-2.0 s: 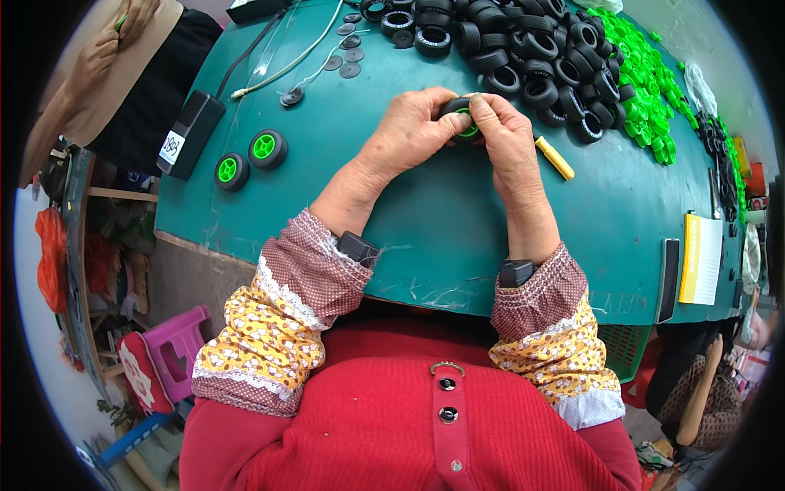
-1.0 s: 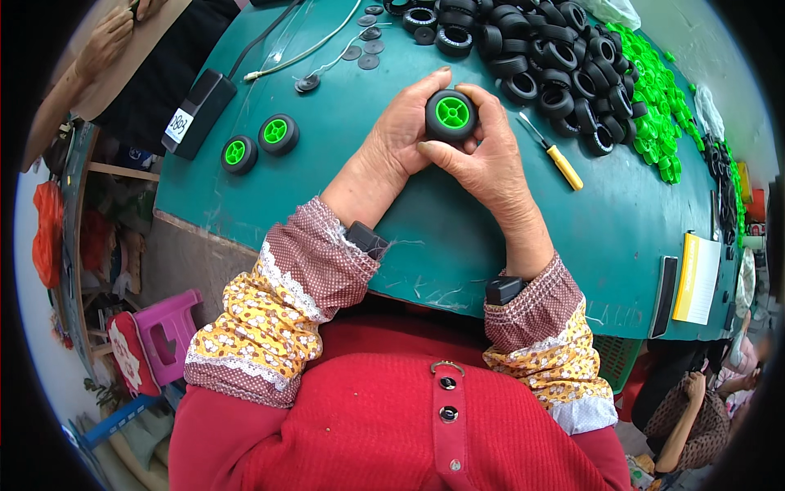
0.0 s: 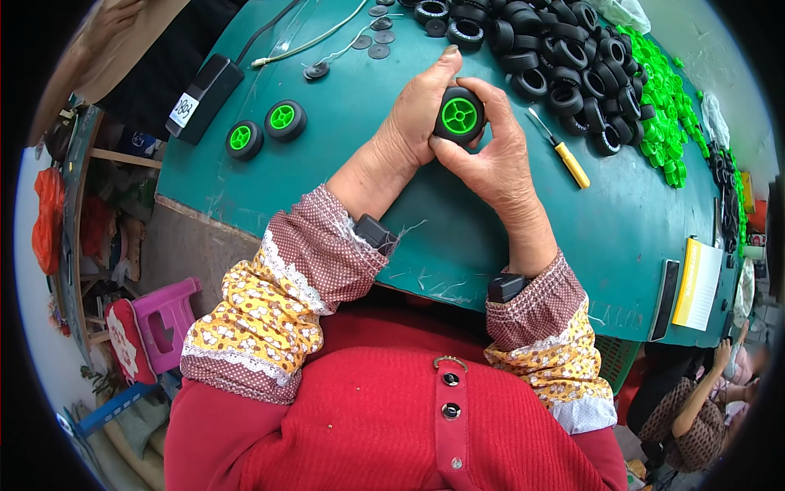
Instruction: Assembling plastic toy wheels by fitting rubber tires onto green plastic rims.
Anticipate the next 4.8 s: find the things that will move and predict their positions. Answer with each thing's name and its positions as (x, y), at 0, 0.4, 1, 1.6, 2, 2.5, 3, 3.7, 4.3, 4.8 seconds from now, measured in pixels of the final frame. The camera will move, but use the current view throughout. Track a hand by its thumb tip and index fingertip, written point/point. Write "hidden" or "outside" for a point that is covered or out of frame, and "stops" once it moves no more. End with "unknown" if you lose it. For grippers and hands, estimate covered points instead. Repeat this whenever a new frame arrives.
black toy wheel with green rim: (459, 117) (460, 110) (470, 107) (474, 113) (481, 110) (475, 116) (474, 113) (492, 120) (482, 116) (481, 116)
left hand: (444, 49)/(469, 83) (451, 59)/(481, 88) (461, 60)/(484, 80) (455, 51)/(481, 85) (478, 93)/(488, 96) (477, 89)/(484, 97) (478, 85)/(487, 90) (499, 104)/(501, 105) (480, 113)/(487, 115) (481, 119)/(491, 118)
right hand: (437, 140)/(462, 87) (434, 140)/(470, 87) (441, 128)/(480, 86) (459, 135)/(483, 92) (451, 128)/(492, 81) (448, 129)/(479, 87) (445, 125)/(475, 84) (458, 124)/(478, 92) (449, 133)/(479, 87) (446, 142)/(472, 95)

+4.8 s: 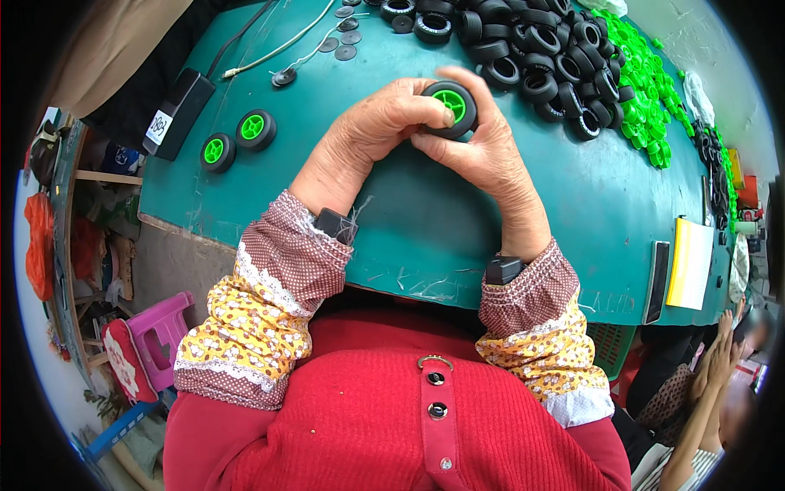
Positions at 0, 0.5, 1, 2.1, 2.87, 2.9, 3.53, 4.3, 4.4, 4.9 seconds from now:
black toy wheel with green rim: (449, 109) (453, 85) (459, 87) (461, 121) (465, 101) (464, 107) (450, 109) (435, 95) (434, 94) (447, 134)
left hand: (448, 112)/(461, 110) (451, 86)/(456, 81) (466, 94)/(460, 72) (464, 81)/(468, 84) (476, 109)/(471, 104) (472, 112)/(468, 106) (446, 67)/(455, 86) (421, 68)/(430, 74) (415, 66)/(426, 70) (413, 76)/(409, 70)
right hand: (415, 138)/(439, 89) (452, 93)/(469, 68) (491, 78)/(461, 86) (481, 84)/(465, 78) (497, 81)/(478, 85) (489, 81)/(470, 92) (471, 87)/(461, 97) (423, 121)/(453, 75) (420, 121)/(449, 76) (456, 162)/(480, 107)

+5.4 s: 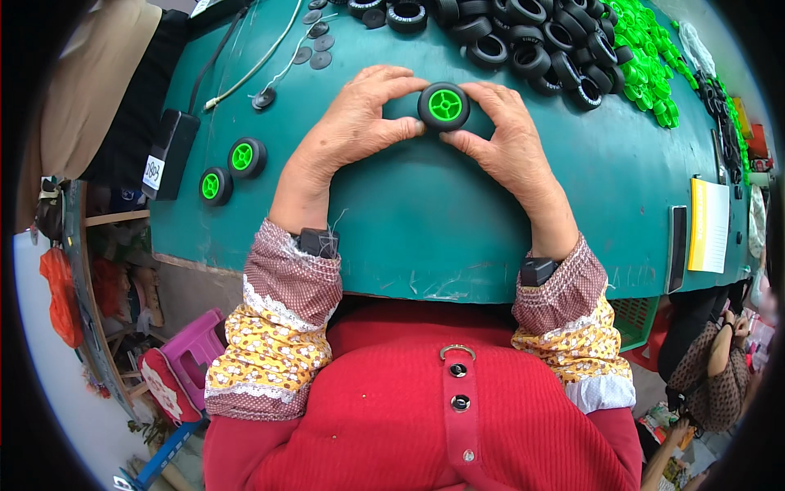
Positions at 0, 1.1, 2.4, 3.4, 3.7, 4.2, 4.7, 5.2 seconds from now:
black toy wheel with green rim: (444, 107) (461, 108) (477, 91) (477, 92) (472, 92) (442, 99) (425, 117) (447, 101)
left hand: (420, 130)/(429, 79) (457, 103)/(465, 87) (475, 54)/(472, 73) (472, 73)/(478, 71) (470, 70)/(479, 70) (412, 62)/(441, 75) (407, 67)/(445, 90) (432, 64)/(456, 83)
right hand: (449, 137)/(461, 90) (469, 81)/(465, 85) (506, 64)/(476, 87) (495, 69)/(478, 88) (495, 77)/(470, 86) (436, 130)/(457, 81) (421, 150)/(435, 88) (429, 132)/(458, 85)

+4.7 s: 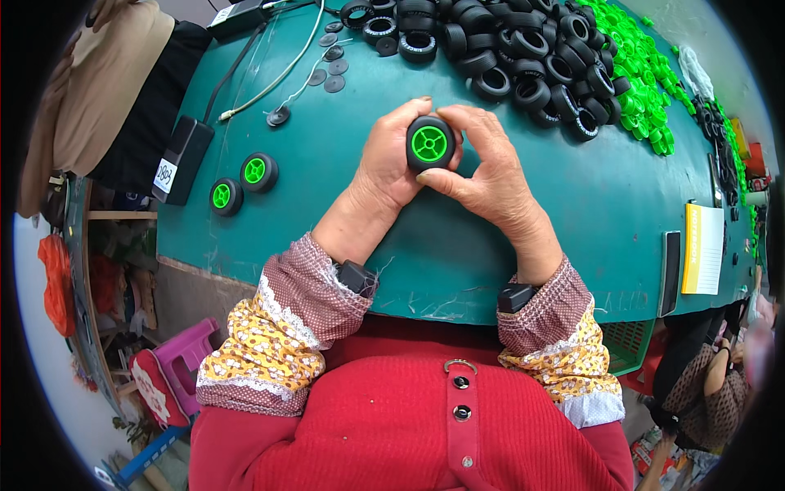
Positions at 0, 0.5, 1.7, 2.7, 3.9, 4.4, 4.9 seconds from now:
black toy wheel with green rim: (430, 144) (452, 129) (473, 120) (438, 151) (467, 106) (461, 131) (458, 129)
left hand: (416, 94)/(451, 119) (441, 93)/(462, 112) (480, 127)/(479, 106) (461, 95)/(443, 121) (454, 105)/(461, 109) (458, 119)/(458, 116) (462, 131)/(461, 116)
right hand: (425, 175)/(441, 116) (433, 158)/(464, 114) (506, 109)/(475, 129) (445, 138)/(437, 151) (482, 114)/(461, 116) (481, 119)/(463, 118) (484, 111)/(470, 108)

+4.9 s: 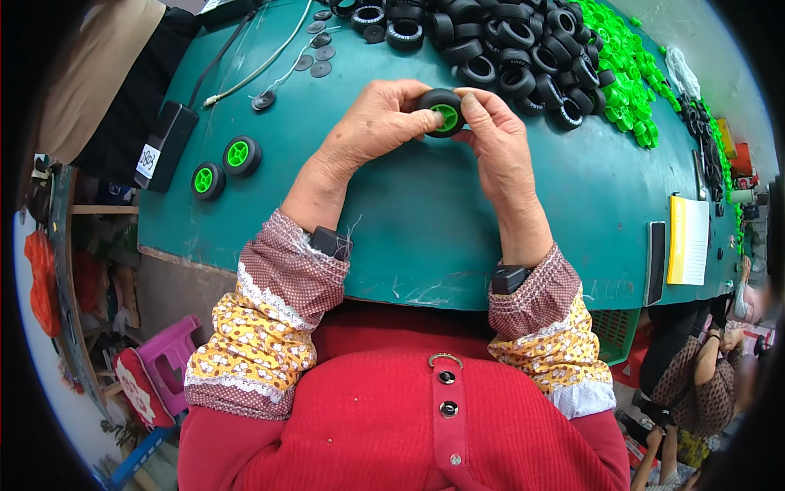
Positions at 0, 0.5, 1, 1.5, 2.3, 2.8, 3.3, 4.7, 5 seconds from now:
black toy wheel with green rim: (442, 114) (453, 122) (453, 112) (442, 104) (431, 86) (317, 50) (349, 45) (346, 40) (354, 42)
left hand: (446, 115)/(445, 102) (453, 125)/(450, 118) (450, 109)/(449, 100) (444, 73)/(456, 97) (423, 67)/(433, 76) (297, 40)/(313, 40) (336, 32)/(347, 39) (340, 29)/(342, 42) (342, 24)/(346, 36)
right hand: (468, 96)/(454, 94) (474, 94)/(450, 104) (476, 86)/(455, 86) (468, 93)/(454, 81) (465, 93)/(456, 78) (345, 235)/(327, 222) (327, 239)/(330, 221) (334, 204)/(330, 184) (319, 170)/(315, 163)

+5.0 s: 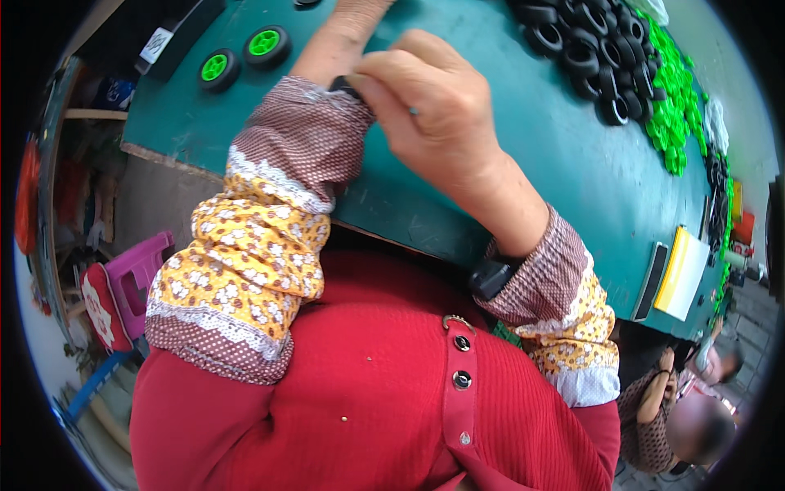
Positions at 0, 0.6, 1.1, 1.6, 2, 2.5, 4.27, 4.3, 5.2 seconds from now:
right hand: (366, 74)/(365, 64) (330, 127)/(335, 113) (355, 147)/(373, 150) (343, 134)/(369, 134) (402, 70)/(407, 71) (354, 147)/(351, 125) (376, 133)/(375, 142) (380, 129)/(378, 138) (368, 111)/(375, 104)

